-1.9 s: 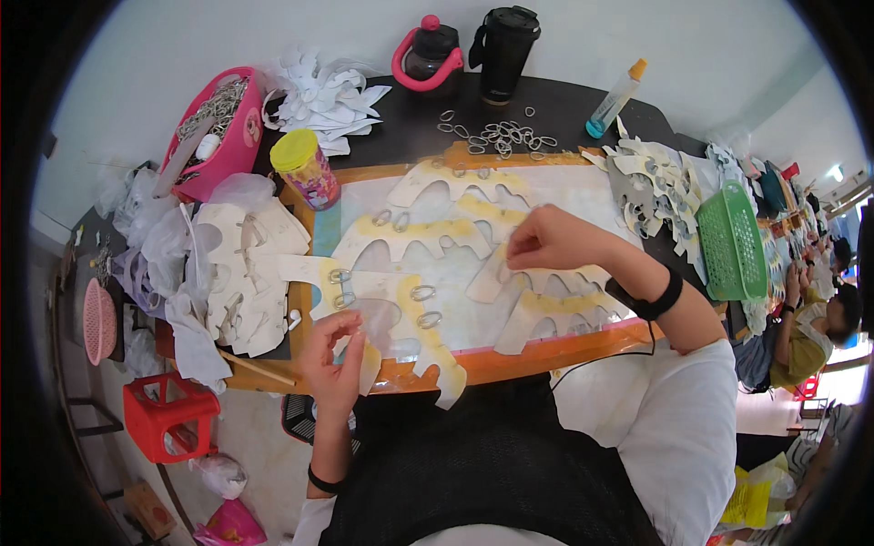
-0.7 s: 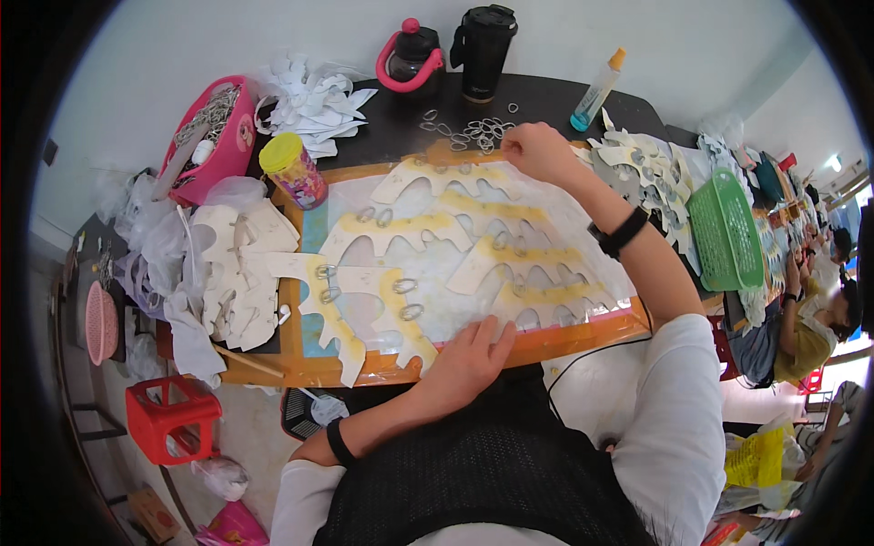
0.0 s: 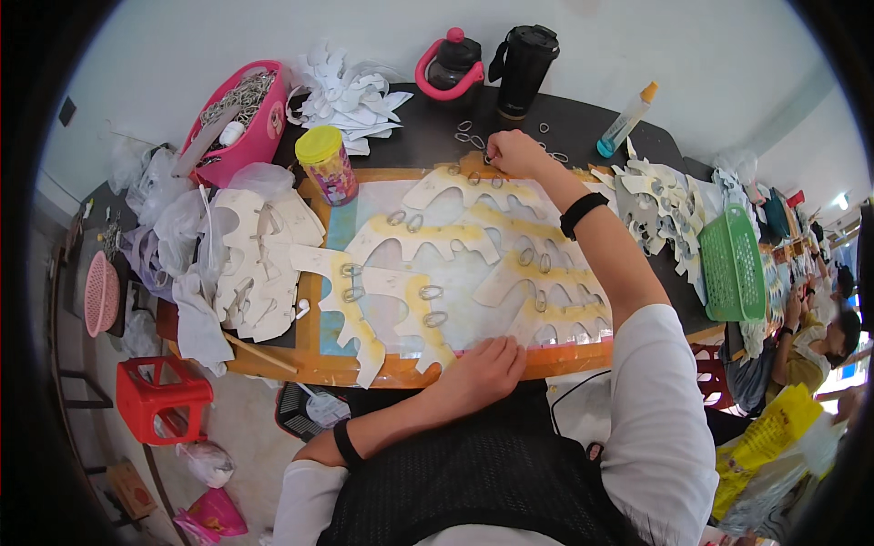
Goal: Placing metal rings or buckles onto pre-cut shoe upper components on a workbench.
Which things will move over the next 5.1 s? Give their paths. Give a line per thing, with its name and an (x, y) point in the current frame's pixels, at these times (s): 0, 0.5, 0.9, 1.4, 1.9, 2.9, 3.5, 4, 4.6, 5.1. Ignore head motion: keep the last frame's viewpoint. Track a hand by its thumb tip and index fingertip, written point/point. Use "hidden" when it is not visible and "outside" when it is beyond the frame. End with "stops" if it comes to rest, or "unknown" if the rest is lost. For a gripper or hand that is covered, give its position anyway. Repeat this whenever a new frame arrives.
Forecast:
oval metal ring: (488, 158) (513, 180) stops
oval metal ring: hidden hidden hidden hidden (507, 141) (491, 203) stops
oval metal ring: hidden hidden hidden hidden hidden hidden (478, 142) (493, 136) (511, 215) (508, 218)
left hand: (510, 365)/(521, 344) (508, 376)/(519, 359) (502, 384)/(511, 367) (434, 354)/(440, 336) (390, 340)/(390, 322) stops
right hand: (500, 159)/(496, 153) (518, 177)/(516, 174) (525, 177)/(515, 172) (526, 143)/(521, 137) (512, 148)/(509, 140) (500, 198)/(499, 196) (491, 144)/(489, 140) (506, 143)/(507, 137) (526, 211)/(517, 211) (538, 182)/(531, 183)

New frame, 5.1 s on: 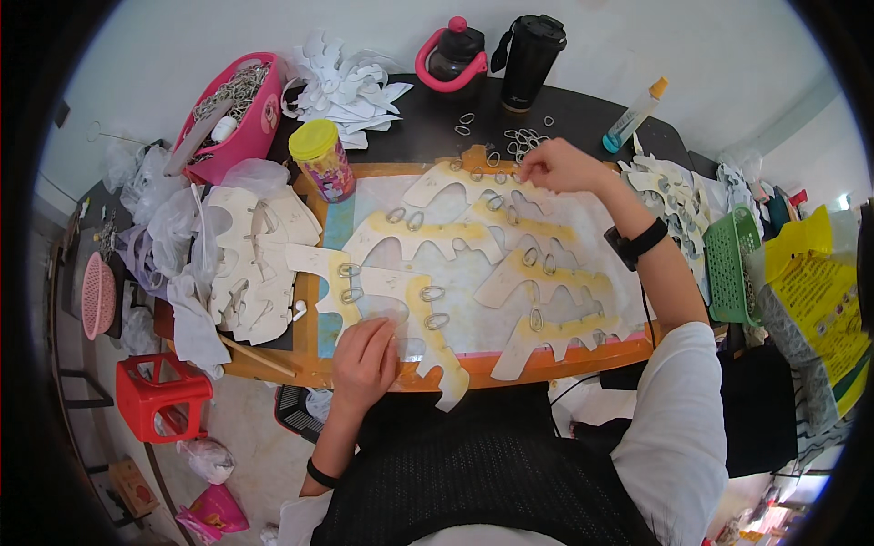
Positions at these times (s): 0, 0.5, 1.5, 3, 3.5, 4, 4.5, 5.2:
left hand: (393, 338)/(392, 321) (392, 337)/(391, 320) (390, 337)/(390, 322) (381, 332)/(384, 317) (382, 333)/(383, 319) (382, 333)/(385, 319) (369, 331)/(369, 318) (382, 328)/(384, 313)
right hand: (541, 176)/(533, 177) (557, 145)/(553, 135) (555, 237)/(550, 234) (599, 185)/(600, 175) (544, 144)/(539, 134) (525, 146)/(533, 143) (519, 99)/(523, 99) (746, 306)/(736, 302)

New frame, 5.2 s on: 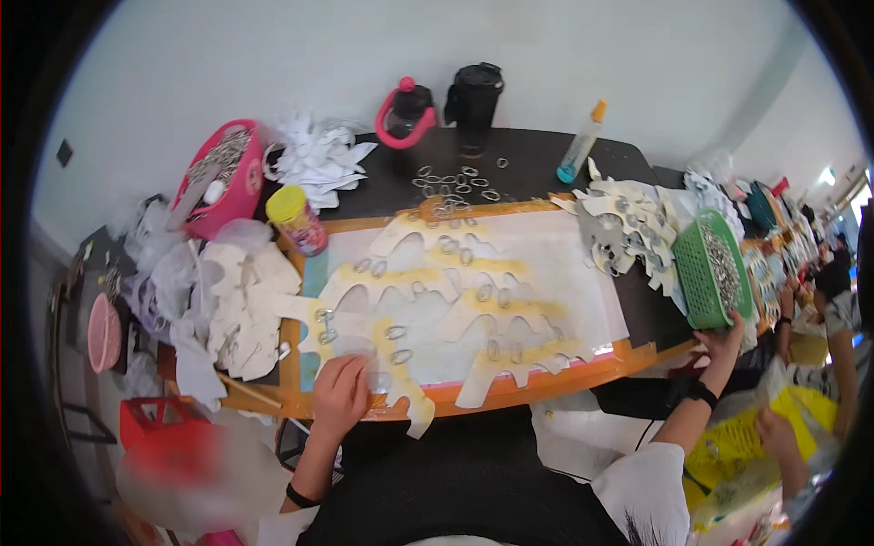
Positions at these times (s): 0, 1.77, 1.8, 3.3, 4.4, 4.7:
green plastic basket: (713, 270) (699, 325) (699, 325) (694, 301) (554, 173) (547, 154)
spray bottle with orange cap: (582, 143) (582, 143) (582, 143) (582, 143) (611, 131) (631, 158)
left hand: (365, 369)/(366, 354) (530, 364)/(535, 341) (534, 371)/(538, 348) (664, 332)/(662, 255) (534, 188)/(499, 158) (538, 161)/(503, 148)
right hand: (737, 307)/(727, 305) (710, 382)/(701, 361) (709, 382)/(700, 361) (725, 331)/(726, 281) (596, 177)/(585, 144) (584, 150)/(576, 128)

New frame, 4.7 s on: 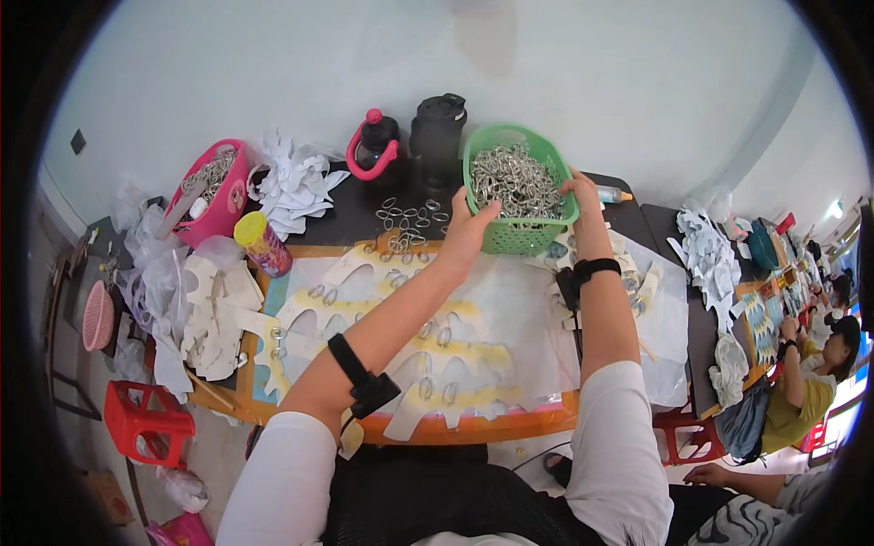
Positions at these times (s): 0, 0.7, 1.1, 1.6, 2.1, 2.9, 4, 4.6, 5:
pile of cream and grey shoe pieces: (579, 253) (596, 275) (605, 268) (620, 261) (615, 270) stops
handful of metal rings: hidden hidden hidden hidden hidden (556, 165) (510, 265) stops
oval metal ring: hidden hidden hidden hidden hidden hidden hidden (504, 308) (500, 333)
left hand: (501, 196)/(473, 181) (464, 261)/(469, 222) (526, 221)/(512, 214) (517, 189)/(493, 187) (504, 224)/(497, 189) (279, 353)/(280, 345) (271, 353)/(273, 352) stops
right hand: (566, 185)/(561, 161) (546, 262)/(562, 226) (541, 261)/(558, 227) (588, 262)/(593, 239) (566, 190)/(570, 162) (557, 146)/(560, 149) (539, 260)/(536, 250) (511, 303)/(506, 295) (506, 332)/(504, 327)

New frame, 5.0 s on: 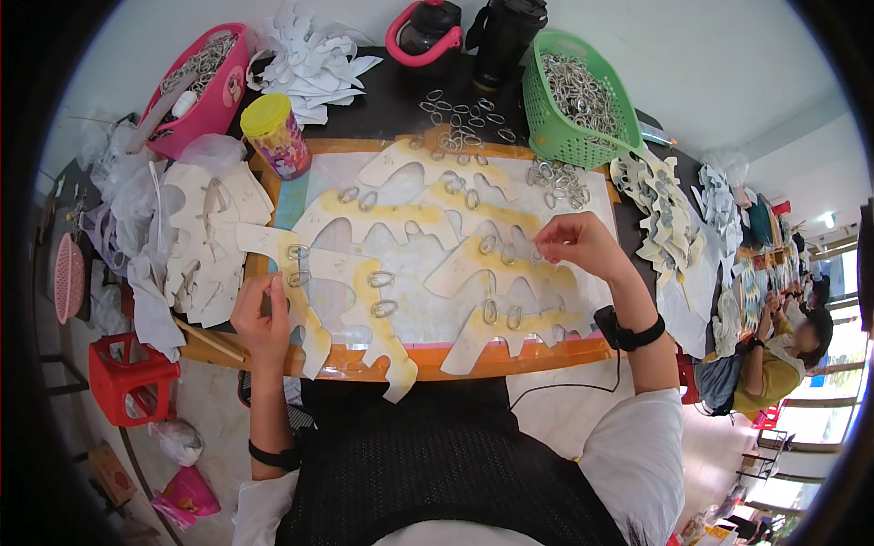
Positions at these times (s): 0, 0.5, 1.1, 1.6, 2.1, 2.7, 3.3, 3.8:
left hand: (278, 277)/(280, 274) (278, 277)/(280, 273) (276, 278)/(277, 272) (278, 278)/(279, 272) (343, 302)/(339, 281) (521, 304)/(528, 270) (528, 301)/(532, 261) (522, 297)/(523, 260)

